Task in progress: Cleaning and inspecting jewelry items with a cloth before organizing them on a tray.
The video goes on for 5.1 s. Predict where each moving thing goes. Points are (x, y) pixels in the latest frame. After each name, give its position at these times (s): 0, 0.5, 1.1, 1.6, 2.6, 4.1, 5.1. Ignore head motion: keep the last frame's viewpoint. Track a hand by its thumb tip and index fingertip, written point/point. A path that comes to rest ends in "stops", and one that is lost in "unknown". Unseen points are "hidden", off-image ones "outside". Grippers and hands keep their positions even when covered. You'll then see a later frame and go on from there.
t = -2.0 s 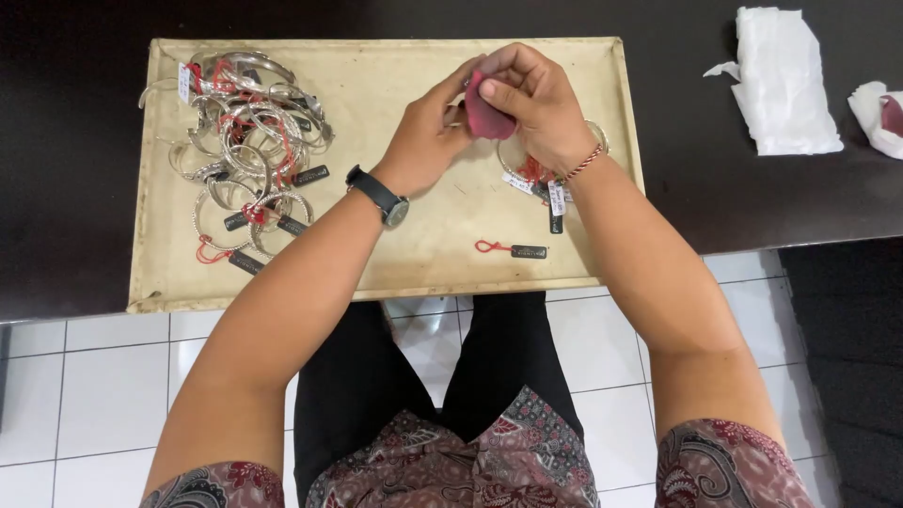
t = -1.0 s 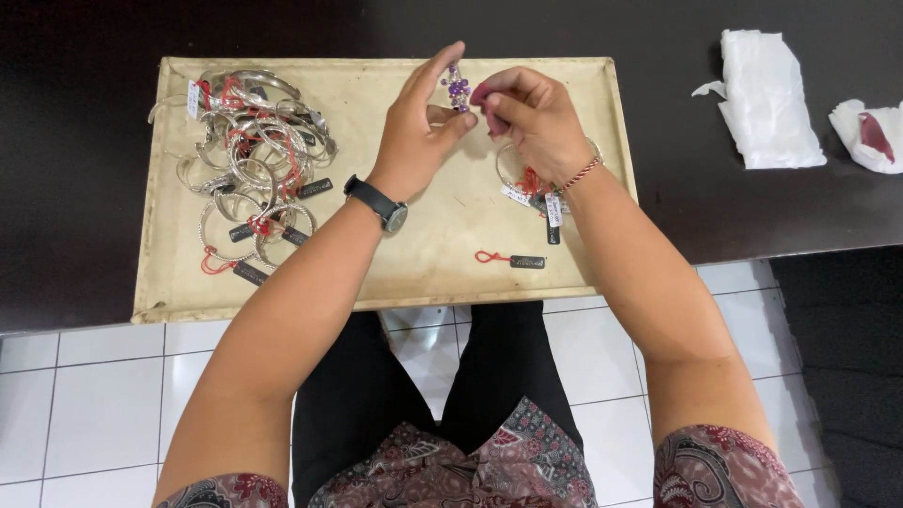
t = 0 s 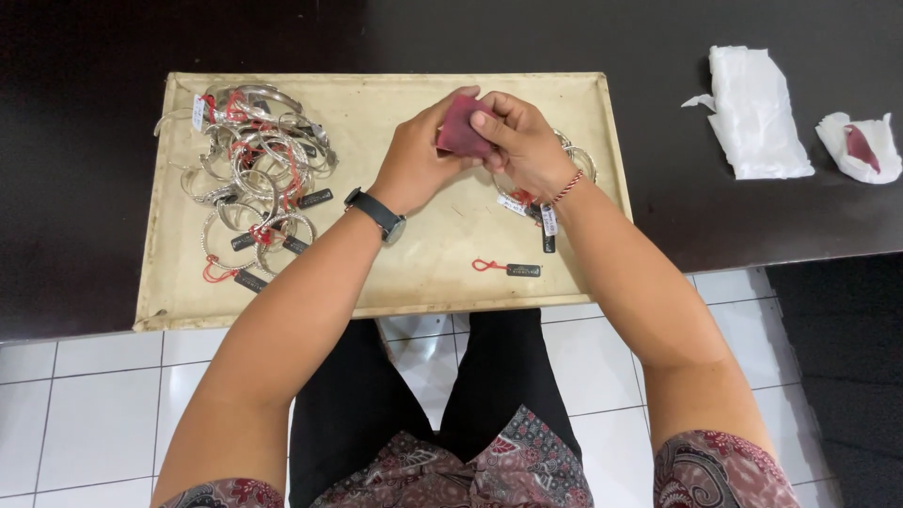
maroon polishing cloth: (464, 128) (471, 136) (473, 126) (475, 115) (471, 122) (476, 139) (475, 148)
silver bangle with purple stones: (461, 122) (467, 136) (471, 154) (474, 150) (468, 105) (464, 104) (463, 111)
left hand: (476, 162)/(475, 92) (484, 158)/(477, 92) (468, 158)/(476, 121) (477, 162)/(480, 122) (464, 141)/(452, 74) (470, 133)/(452, 88) (463, 135)/(451, 74)
right hand: (474, 115)/(480, 126) (471, 114)/(482, 125) (481, 101)/(486, 123) (487, 93)/(489, 120) (475, 109)/(484, 111) (471, 114)/(476, 112) (472, 119)/(482, 122)

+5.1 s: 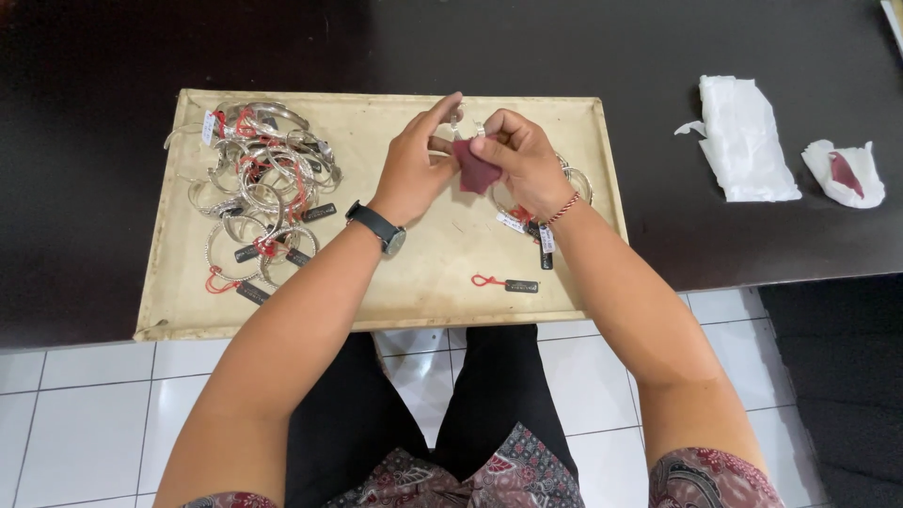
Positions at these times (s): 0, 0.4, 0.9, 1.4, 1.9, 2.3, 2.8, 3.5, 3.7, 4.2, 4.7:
maroon polishing cloth: (476, 165) (477, 159) (473, 158) (480, 158) (481, 144) (505, 120) (472, 114) (473, 136) (471, 135) (479, 135) (482, 132)
silver bangle with purple stones: (464, 130) (456, 128) (453, 128) (456, 129) (459, 132) (450, 115) (455, 126) (463, 141) stops
left hand: (464, 153)/(454, 95) (458, 153)/(464, 93) (455, 144)/(448, 97) (459, 152)/(461, 96) (474, 154)/(465, 113) (464, 138)/(449, 103) (475, 153)/(456, 130) (474, 134)/(440, 106) (480, 138)/(451, 100) (484, 145)/(467, 114) (481, 145)/(467, 113)
right hand: (473, 138)/(483, 141) (481, 128)/(491, 143) (470, 133)/(476, 142) (485, 130)/(483, 142) (486, 127)/(479, 127) (514, 108)/(508, 94) (463, 123)/(459, 130) (468, 143)/(464, 129) (471, 148)/(468, 133) (481, 147)/(480, 131) (484, 143)/(474, 127)

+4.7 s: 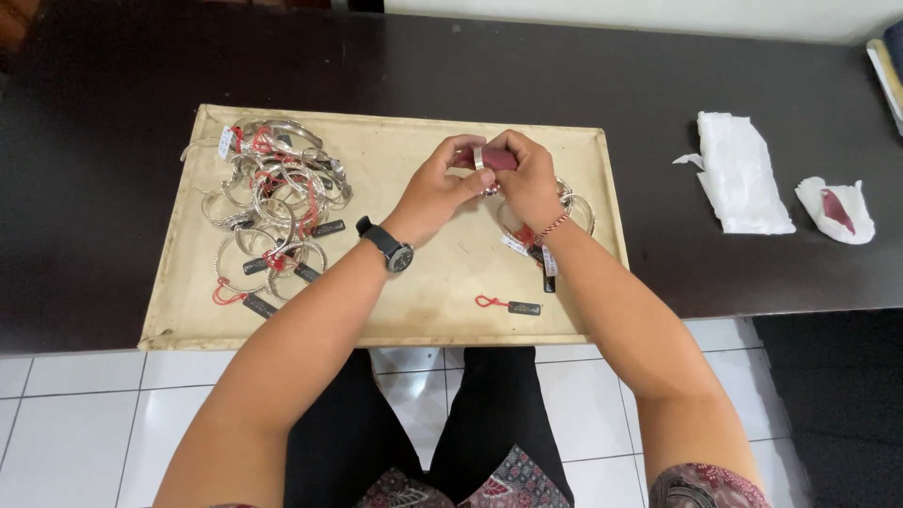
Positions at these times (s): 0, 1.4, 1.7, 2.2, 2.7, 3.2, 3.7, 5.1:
left hand: (493, 172)/(480, 140) (501, 195)/(481, 137) (503, 202)/(484, 140) (497, 184)/(477, 145) (494, 206)/(494, 144) (499, 185)/(479, 148) (492, 212)/(493, 145) (501, 187)/(480, 147)
right hand: (494, 169)/(485, 153) (474, 161)/(482, 152) (505, 167)/(496, 146) (493, 158)/(494, 149) (472, 164)/(481, 158) (492, 160)/(493, 150) (481, 167)/(491, 159) (490, 161)/(488, 155)

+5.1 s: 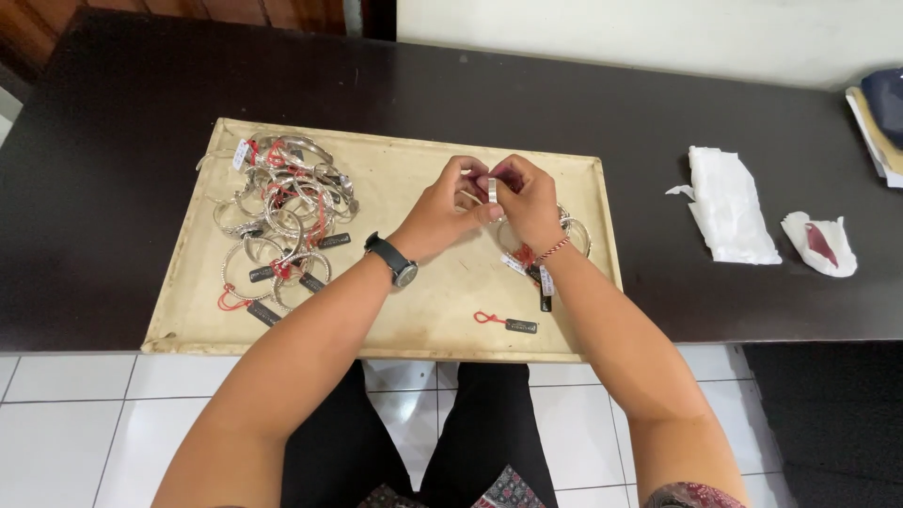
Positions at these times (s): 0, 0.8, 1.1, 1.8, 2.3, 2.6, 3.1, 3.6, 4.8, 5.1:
maroon polishing cloth: (499, 181) (506, 170) (503, 161) (505, 167) (498, 179) (503, 168) (499, 177) (495, 178) (505, 168) (502, 168)
silver bangle with purple stones: (488, 189) (465, 180) (474, 200) (470, 166) (472, 164) (469, 173) (468, 175) (470, 173) (477, 183) (476, 185)
left hand: (504, 208)/(485, 170) (454, 154)/(473, 158) (460, 175)/(471, 156) (472, 189)/(463, 134) (470, 189)/(465, 141) (483, 197)/(466, 136) (479, 199)/(468, 147) (476, 194)/(464, 156) (487, 198)/(473, 167) (492, 202)/(473, 164)
right hand: (492, 184)/(491, 178) (491, 169)/(492, 171) (495, 160)/(498, 182) (492, 165)/(495, 176) (481, 185)/(492, 178) (491, 170)/(498, 173) (483, 180)/(492, 174) (478, 178)/(486, 177) (499, 163)/(502, 178) (499, 163)/(500, 181)

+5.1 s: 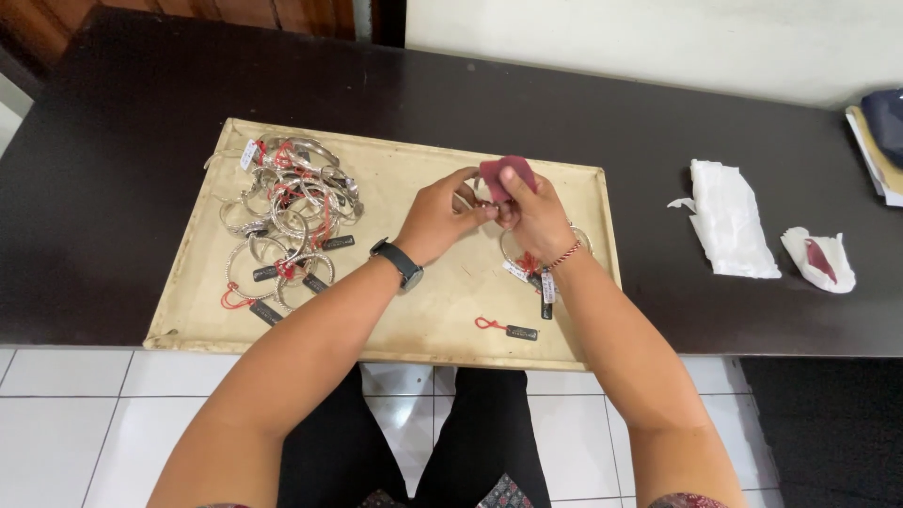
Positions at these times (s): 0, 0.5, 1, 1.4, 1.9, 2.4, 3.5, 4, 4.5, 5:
maroon polishing cloth: (506, 176) (513, 177) (511, 175) (509, 177) (510, 176) (503, 186) (500, 171) (489, 179) (489, 197) (489, 197)
silver bangle with purple stones: (481, 192) (484, 192) (481, 190) (482, 191) (481, 191) (473, 186) (478, 172) (473, 179) stops
left hand: (496, 209)/(478, 172) (501, 212)/(483, 171) (494, 207)/(480, 174) (497, 206)/(481, 176) (493, 210)/(478, 173) (488, 204)/(477, 166) (487, 185)/(462, 161) (492, 191)/(469, 165) (487, 204)/(474, 166) (482, 205)/(476, 164)
right hand: (504, 172)/(504, 189) (511, 163)/(506, 185) (508, 168)/(505, 187) (507, 171)/(503, 190) (502, 165)/(502, 185) (493, 180)/(501, 184) (520, 188)/(500, 166) (502, 182)/(498, 172) (490, 182)/(490, 189) (495, 176)/(495, 183)

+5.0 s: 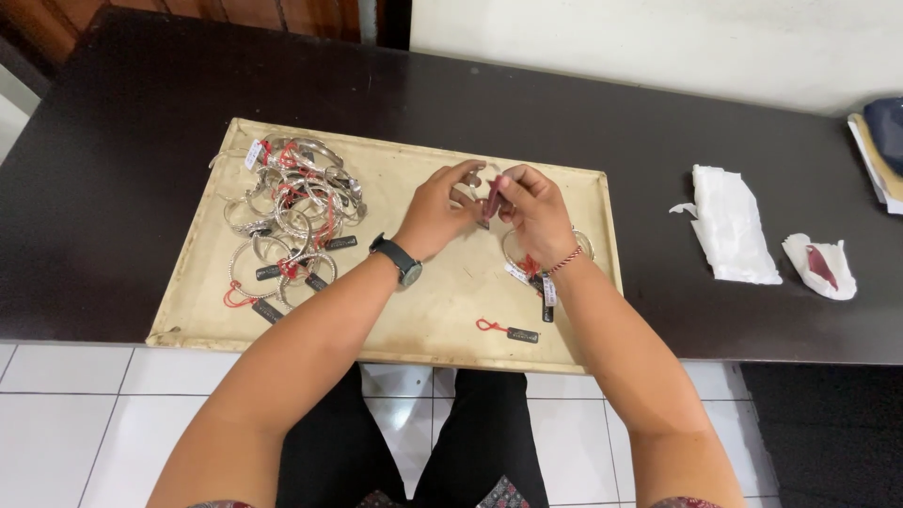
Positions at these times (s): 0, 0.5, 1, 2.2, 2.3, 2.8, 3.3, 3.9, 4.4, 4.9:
silver bangle with purple stones: (481, 182) (486, 193) (476, 193) (473, 196) (476, 198) (473, 190) (475, 185) (476, 202) (482, 206) (476, 185)
left hand: (485, 207)/(480, 165) (494, 219)/(488, 167) (486, 211)/(484, 158) (501, 218)/(488, 179) (501, 215)/(486, 183) (489, 216)/(483, 171) (486, 209)/(479, 164) (487, 218)/(484, 170) (490, 222)/(491, 177) (473, 209)/(478, 150)

